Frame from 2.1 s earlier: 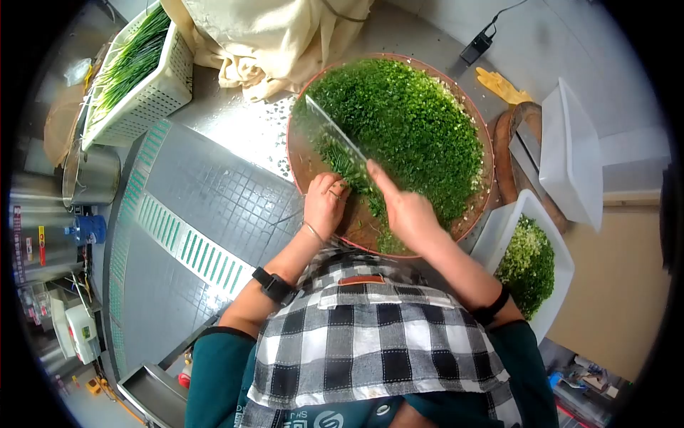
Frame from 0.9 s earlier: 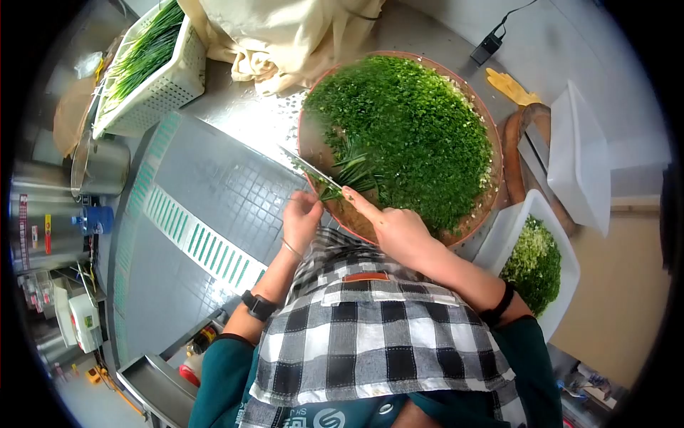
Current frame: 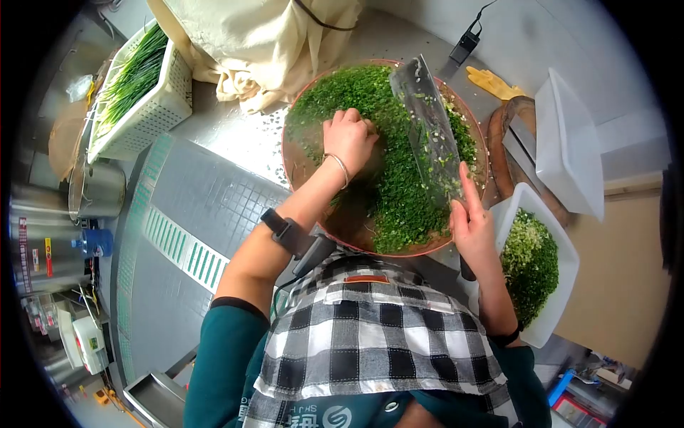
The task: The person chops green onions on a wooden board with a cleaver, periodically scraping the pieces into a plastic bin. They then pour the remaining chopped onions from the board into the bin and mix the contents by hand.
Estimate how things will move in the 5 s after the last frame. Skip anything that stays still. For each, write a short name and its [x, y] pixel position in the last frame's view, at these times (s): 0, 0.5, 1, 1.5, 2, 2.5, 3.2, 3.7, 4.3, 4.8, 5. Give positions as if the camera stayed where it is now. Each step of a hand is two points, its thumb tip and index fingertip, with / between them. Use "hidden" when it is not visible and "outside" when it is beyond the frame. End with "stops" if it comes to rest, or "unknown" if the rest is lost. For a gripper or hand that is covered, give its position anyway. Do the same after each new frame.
steel cleaver with wooden handle: [427, 131] [390, 142] [379, 140] [368, 146] [337, 153] [363, 138] [333, 150] [327, 158] [339, 153] [331, 154] [327, 155]
small bunch of green onion stalks: [351, 134] [343, 166] [344, 176] [345, 177] [341, 184] [347, 178] [339, 185] [337, 186] [337, 185] [329, 181] [331, 183]
left hand: [373, 133]/[369, 124] [351, 181]/[321, 147] [351, 190]/[347, 167] [351, 193]/[340, 164] [336, 186]/[336, 182] [363, 191]/[338, 151] [333, 192]/[335, 185] [334, 198]/[333, 191] stops
right hand: [457, 202]/[465, 163] [434, 207]/[434, 166] [427, 206]/[423, 166] [418, 208]/[411, 169] [398, 213]/[375, 179] [412, 200]/[404, 162] [398, 211]/[376, 173] [394, 213]/[373, 179] [391, 198]/[374, 164] [392, 207]/[370, 172] [392, 211]/[371, 178]

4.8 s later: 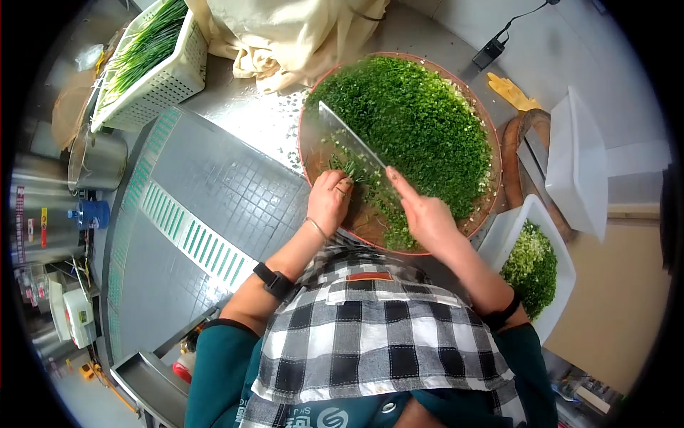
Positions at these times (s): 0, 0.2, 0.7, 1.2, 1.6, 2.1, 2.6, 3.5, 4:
steel cleaver with wooden handle: [353, 143] [351, 143] [344, 150] [365, 147] [354, 150] [353, 149] [347, 155] [332, 175] [331, 166]
left hand: [346, 189]/[352, 179] [346, 187]/[352, 178] [340, 195]/[341, 187] [346, 184]/[344, 180] [339, 183]/[345, 172] [334, 188]/[339, 180] [330, 177]/[332, 170] [316, 187]/[311, 185] [305, 198]/[291, 189]
right hand: [408, 204]/[391, 166] [410, 209]/[394, 173] [406, 218]/[386, 179] [413, 198]/[403, 162] [414, 211]/[395, 175] [414, 214]/[400, 178] [410, 218]/[391, 184] [392, 227]/[372, 196] [404, 222]/[377, 186]

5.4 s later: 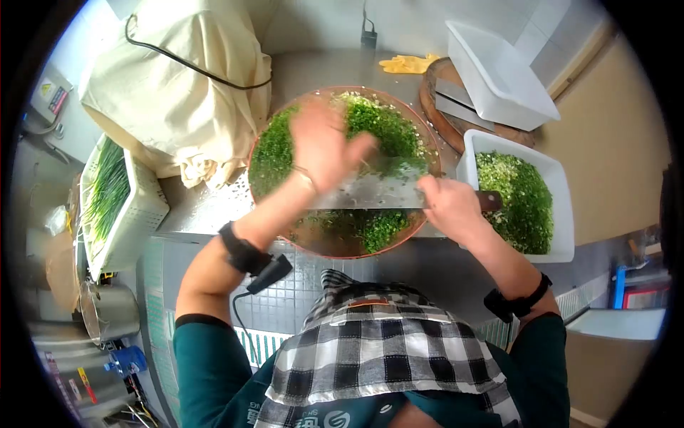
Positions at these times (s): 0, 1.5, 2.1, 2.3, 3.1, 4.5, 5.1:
steel cleaver with wooden handle: [372, 185] [420, 154] [434, 148] [446, 175] [418, 141] [424, 137] [424, 137]
round wooden cutting board with red rim: [344, 171] [344, 171] [345, 173] [344, 174] [345, 176] [396, 116] [396, 116]
left hand: [365, 137]/[340, 96] [284, 178]/[266, 166] [256, 189]/[253, 176] [256, 192]/[252, 180] [276, 176]/[273, 164] [403, 191]/[400, 197] [468, 190]/[460, 191]
right hand: [427, 189]/[427, 182] [428, 208]/[432, 185] [444, 184]/[448, 167] [456, 205]/[449, 200] [423, 177]/[427, 167] [539, 219]/[541, 212] [569, 203]/[562, 205]

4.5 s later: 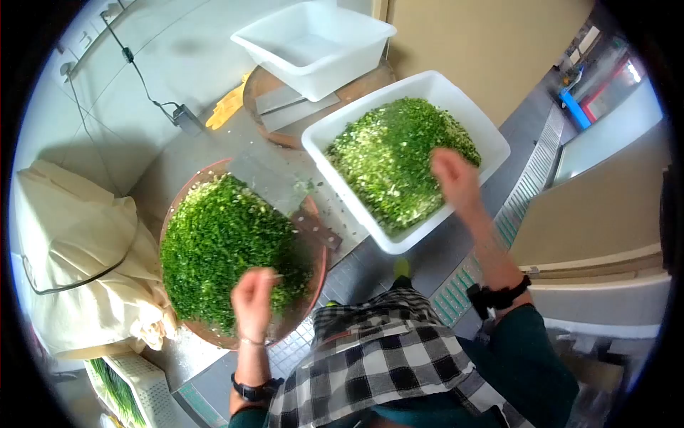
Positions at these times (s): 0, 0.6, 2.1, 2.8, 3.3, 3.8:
steel cleaver with wooden handle: [273, 184] [273, 184] [273, 184] [273, 184] [257, 91] [264, 96]
white plastic bin of chopped green onions: [404, 160] [407, 160] [340, 241] [333, 241] stops
pile of chopped green onions: [228, 248] [228, 248] [228, 248] [228, 248] [228, 248] [234, 152]
left hand: [267, 271]/[271, 276] [344, 191]/[339, 196] [298, 303]/[295, 305] [289, 302]/[287, 308] [188, 219]/[180, 217] [192, 183]/[190, 189]
right hand: [436, 162]/[434, 152] [469, 97]/[464, 104] [377, 166]/[378, 175] [375, 173]/[379, 175] [308, 104]/[291, 92] [319, 103]/[308, 103]

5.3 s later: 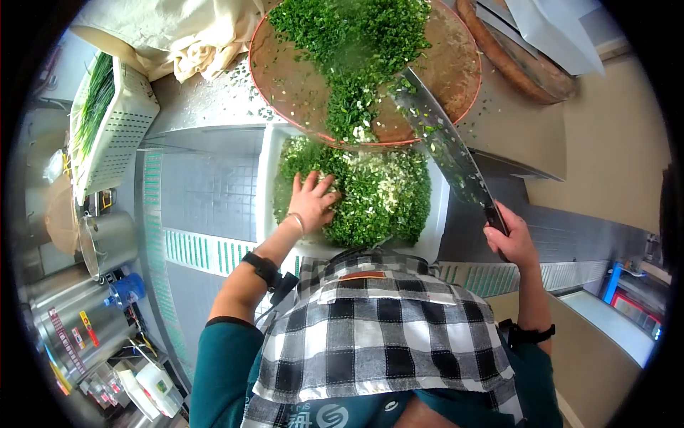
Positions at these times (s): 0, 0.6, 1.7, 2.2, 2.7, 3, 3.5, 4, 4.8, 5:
steel cleaver with wooden handle: [444, 139] [480, 93] [408, 106] [386, 89] [351, 100] [350, 102] outside [417, 8] [428, 141] [439, 140]
pile of chopped green onions: [353, 41] [353, 41] [353, 41] [353, 41] [353, 41] [353, 41] [353, 41] [363, 37] [354, 77] [348, 49]
left hand: [331, 212]/[338, 191] [385, 198]/[402, 188] [364, 179]/[375, 172] [336, 105]/[327, 101] [288, 126]/[284, 124] [285, 130]/[280, 127] [275, 9]/[268, 1] outside [317, 122]/[334, 115] [325, 162]/[331, 152]
right hand: [487, 229]/[485, 198] [508, 199]/[511, 169] [474, 213]/[471, 181] [448, 169]/[442, 141] [426, 192]/[422, 157] [424, 192]/[418, 159] [488, 51]/[492, 35] [459, 51]/[458, 38] [490, 211]/[490, 188] [500, 217]/[502, 194]

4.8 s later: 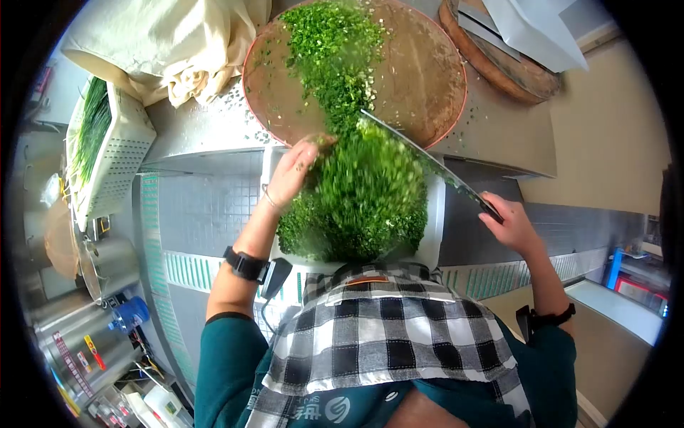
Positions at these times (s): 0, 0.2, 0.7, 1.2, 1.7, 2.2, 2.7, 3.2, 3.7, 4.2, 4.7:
steel cleaver with wooden handle: [419, 155] [429, 152] [429, 117] [430, 115] [437, 34] outside [341, 53] [351, 152] [373, 109] [351, 109] [363, 87]
pile of chopped green onions: [344, 96] [337, 69] [337, 69] [337, 69] [337, 69] [341, 62] [344, 103] [359, 196] [351, 206] stops
left hand: [315, 146]/[330, 137] [324, 182]/[329, 172] [353, 222]/[354, 204] [388, 220]/[386, 194] [368, 149]/[367, 142] [288, 4]/[287, 3] [306, 53]/[308, 52] [318, 169]/[324, 161] [317, 204]/[317, 198] [298, 192]/[292, 183] [267, 209]/[247, 201]
right hand: [482, 215]/[481, 194] [492, 220]/[492, 198] [476, 187]/[481, 168] [475, 188]/[479, 169] [487, 103]/[489, 86] [400, 18]/[395, 6] [416, 86]/[404, 70] [442, 196]/[429, 171] [446, 175]/[439, 149] [434, 169]/[429, 140] [456, 190]/[461, 179]

